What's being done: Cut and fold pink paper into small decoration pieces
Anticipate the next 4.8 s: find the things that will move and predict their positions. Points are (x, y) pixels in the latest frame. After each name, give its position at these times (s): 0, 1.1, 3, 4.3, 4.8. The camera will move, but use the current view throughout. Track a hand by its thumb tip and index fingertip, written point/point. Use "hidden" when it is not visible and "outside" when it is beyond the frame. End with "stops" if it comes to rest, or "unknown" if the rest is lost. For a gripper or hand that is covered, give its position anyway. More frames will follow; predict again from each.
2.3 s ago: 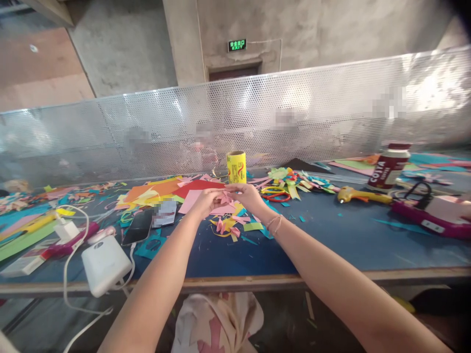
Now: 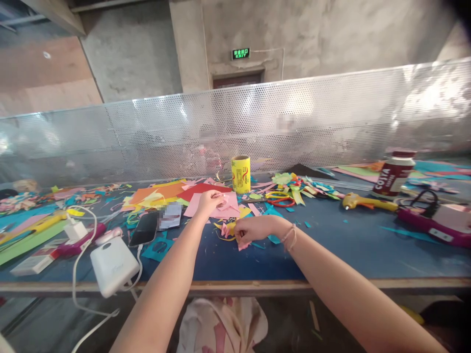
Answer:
left hand: (226, 196)/(223, 196) (226, 195)/(223, 193) (226, 218)/(224, 223) (226, 217)/(226, 215) (226, 216)/(225, 217)
right hand: (240, 251)/(246, 250) (231, 196)/(236, 205) (251, 203)/(246, 207) (267, 212)/(264, 207) (268, 209)/(265, 206)

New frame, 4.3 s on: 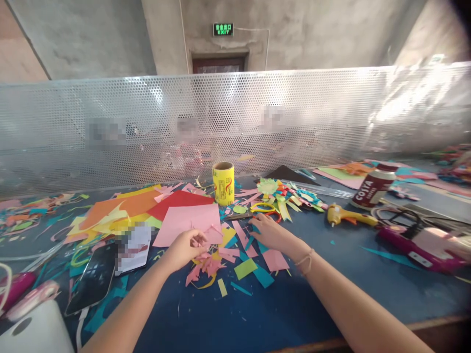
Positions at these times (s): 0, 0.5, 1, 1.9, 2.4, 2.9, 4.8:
left hand: (205, 249)/(206, 243) (205, 249)/(204, 249) (196, 246)/(200, 246) (193, 242)/(197, 244) (190, 251)/(196, 250) (193, 252)/(194, 252) (192, 231)/(197, 232)
right hand: (252, 232)/(249, 225) (253, 229)/(249, 223) (248, 228)/(245, 226) (240, 235)/(234, 233) (237, 236)/(232, 237) (211, 259)/(200, 259) unknown

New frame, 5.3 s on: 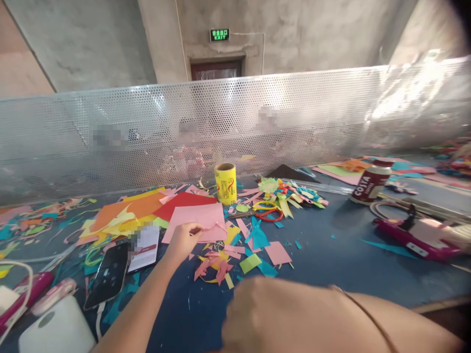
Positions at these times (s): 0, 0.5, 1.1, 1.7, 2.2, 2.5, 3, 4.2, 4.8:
folded pink paper bow: (212, 230) (219, 237) (218, 237) (214, 233) (217, 234) (220, 232) (218, 233) (210, 229) (210, 230)
left hand: (203, 232)/(205, 232) (223, 243)/(222, 243) (219, 244)/(217, 242) (211, 234)/(209, 234) (213, 235)/(216, 231) (219, 238)/(218, 229) (220, 238)/(215, 237) (206, 225)/(203, 224) (207, 226)/(203, 224)
right hand: (240, 331)/(236, 346) (220, 245)/(222, 246) (221, 241)/(226, 248) (223, 249)/(211, 244) (219, 236)/(219, 233) (220, 236)/(223, 227) (218, 236)/(221, 237) (214, 260)/(210, 264) (222, 252)/(213, 252)

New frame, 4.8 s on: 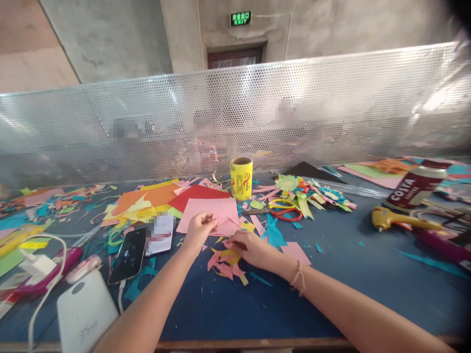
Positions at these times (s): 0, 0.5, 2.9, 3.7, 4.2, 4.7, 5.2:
yellow hot glue gun: (398, 220) (398, 220) hidden (264, 212) (262, 213) (284, 215) (287, 218)
left hand: (221, 219)/(217, 217) (230, 227)/(223, 227) (233, 230)/(229, 223) (232, 229)/(223, 223) (233, 230)/(224, 224) (223, 222)/(216, 220) (225, 224)/(218, 222)
right hand: (235, 246)/(226, 246) (234, 234)/(238, 236) unknown

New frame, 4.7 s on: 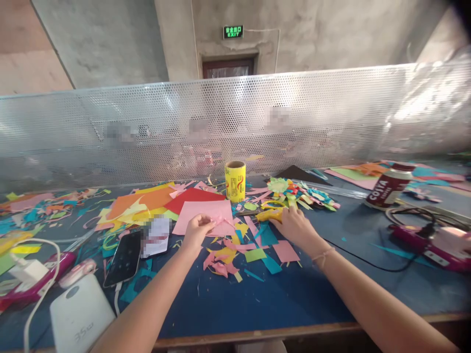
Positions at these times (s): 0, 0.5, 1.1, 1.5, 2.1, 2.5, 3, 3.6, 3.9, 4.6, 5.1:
small pink paper piece: hidden (226, 242) (232, 227) (231, 226) (232, 226) (231, 227) (231, 226) (230, 226) (230, 226) hidden hidden
left hand: (218, 222)/(211, 220) (220, 224)/(213, 223) (225, 228)/(218, 227) (227, 228)/(220, 228) (228, 228)/(220, 228) (228, 227)/(220, 228) (228, 227)/(220, 228) (229, 228)/(221, 228) (228, 227)/(220, 228) (227, 226)/(222, 227) (227, 227)/(224, 225)
right hand: (270, 217)/(277, 216) (228, 242)/(227, 244) (233, 227)/(239, 229) (232, 227)/(239, 231) (234, 225)/(239, 227) (231, 228)/(239, 229) (234, 225)/(240, 226) (234, 225)/(237, 225) (234, 224)/(238, 227) (234, 224)/(233, 227) (235, 226)/(237, 232)

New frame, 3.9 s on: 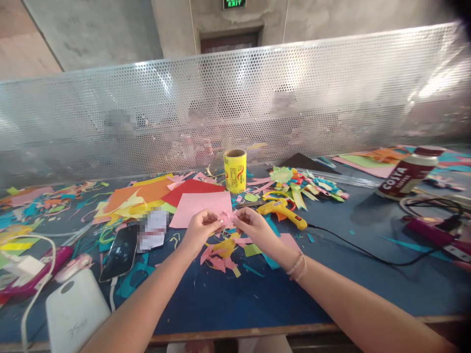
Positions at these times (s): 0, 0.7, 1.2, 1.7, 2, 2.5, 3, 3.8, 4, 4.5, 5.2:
left hand: (226, 221)/(218, 222) (225, 220)/(219, 220) (225, 221)/(222, 219) (224, 221)/(221, 221) (221, 217)/(216, 219) (223, 219)/(217, 220) (226, 224)/(222, 225) (232, 228)/(227, 228) (229, 227)/(225, 228) (227, 225)/(222, 225) (219, 217)/(210, 211)
right hand: (232, 218)/(236, 220) (232, 218)/(231, 221) (232, 220)/(235, 226) (231, 220)/(234, 225) (237, 219)/(236, 215) (232, 216)/(231, 213) (233, 220)/(234, 213) (235, 224)/(235, 213) (235, 225)/(234, 214) (242, 211)/(240, 205) (247, 205)/(246, 210)

